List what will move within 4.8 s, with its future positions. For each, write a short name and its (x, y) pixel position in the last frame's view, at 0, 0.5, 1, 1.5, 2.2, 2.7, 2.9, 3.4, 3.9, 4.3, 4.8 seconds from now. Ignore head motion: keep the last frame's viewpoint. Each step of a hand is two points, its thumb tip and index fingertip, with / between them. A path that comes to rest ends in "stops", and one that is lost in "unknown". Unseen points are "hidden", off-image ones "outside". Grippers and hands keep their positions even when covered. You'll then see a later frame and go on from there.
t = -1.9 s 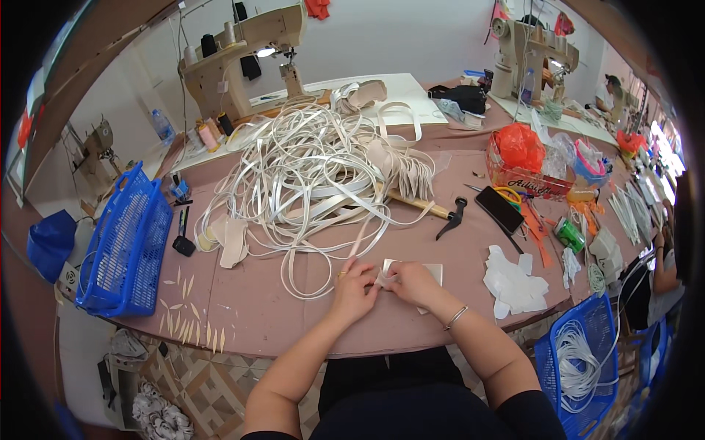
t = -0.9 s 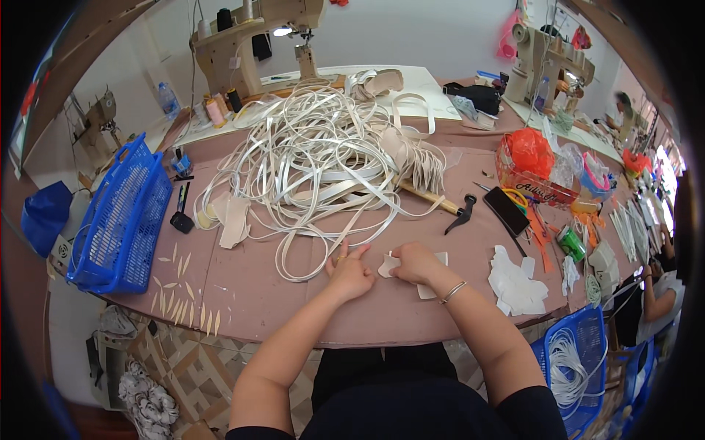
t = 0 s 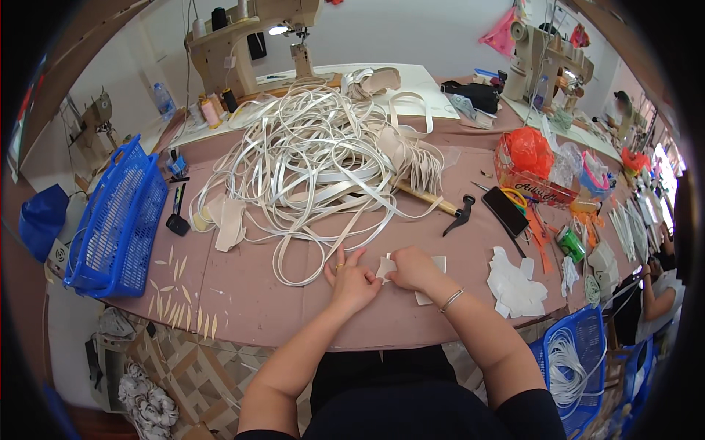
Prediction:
left hand: (378, 282)/(372, 281) (388, 301)/(388, 281) (391, 298)/(392, 277) (394, 295)/(395, 275) (400, 296)/(402, 277) (406, 296)/(404, 276) (406, 296)/(407, 275) (409, 295)/(413, 277) (414, 298)/(414, 276) (417, 297)/(417, 277) (422, 298)/(419, 278)
right hand: (391, 277)/(396, 265) (392, 275)/(393, 265) (393, 270)/(398, 264) (404, 271)/(410, 263) (409, 267)/(410, 260) (419, 270)/(422, 261) (417, 266)/(421, 260) (417, 268)/(421, 261) (420, 273)/(418, 260) (420, 270)/(423, 263) (432, 278)/(432, 269)

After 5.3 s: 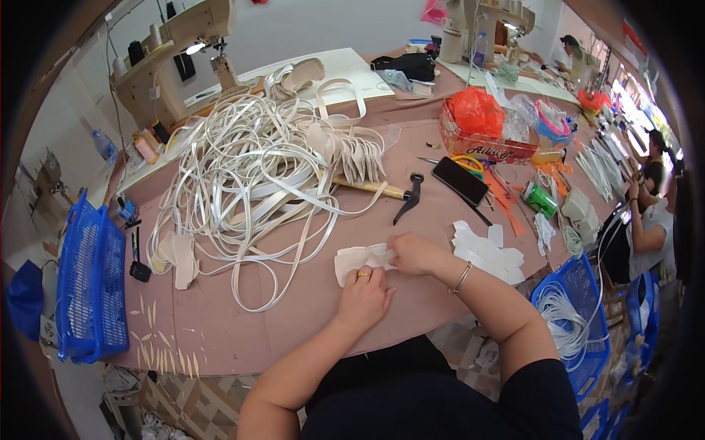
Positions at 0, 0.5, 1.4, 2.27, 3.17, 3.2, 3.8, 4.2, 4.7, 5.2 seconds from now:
beige and white shoe upper piece: (369, 262) (372, 260) (374, 258) (376, 255) (373, 260) (370, 260) (372, 272) (376, 269) (370, 260) (172, 250)
left hand: (390, 294)/(383, 269) (401, 294)/(393, 269) (403, 293)/(395, 267) (400, 291)/(399, 267) (369, 270)/(363, 255) (366, 274)/(360, 258) (381, 295)/(375, 275) (380, 292)/(381, 276) (373, 269)/(377, 262) (194, 259)/(187, 252)
right hand: (393, 261)/(392, 249) (403, 279)/(404, 255) (405, 260)/(414, 257) (411, 269)/(417, 255) (381, 266)/(369, 258) (376, 268)/(365, 260) (377, 241)/(366, 250) (374, 210)/(364, 224) (388, 248)/(380, 257) (360, 289)/(366, 288)

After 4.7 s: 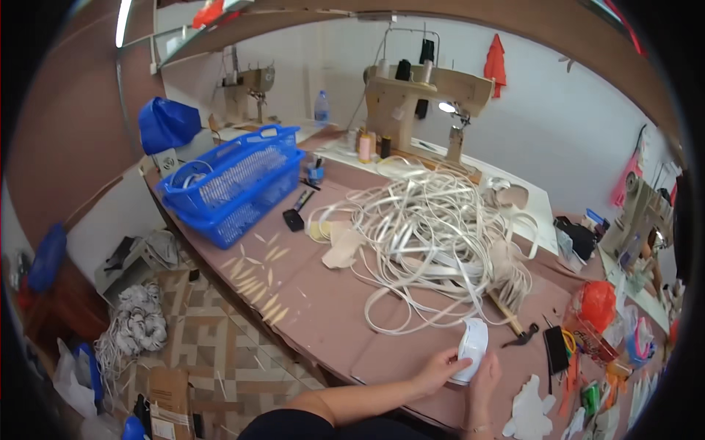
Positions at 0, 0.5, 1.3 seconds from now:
beige and white shoe upper piece: (470, 351) (332, 236) (328, 245)
left hand: (464, 359)/(468, 357) (340, 257)/(339, 248) (482, 263)/(474, 261)
right hand: (483, 352)/(473, 354) (438, 368)/(442, 371) (476, 284)/(480, 280)

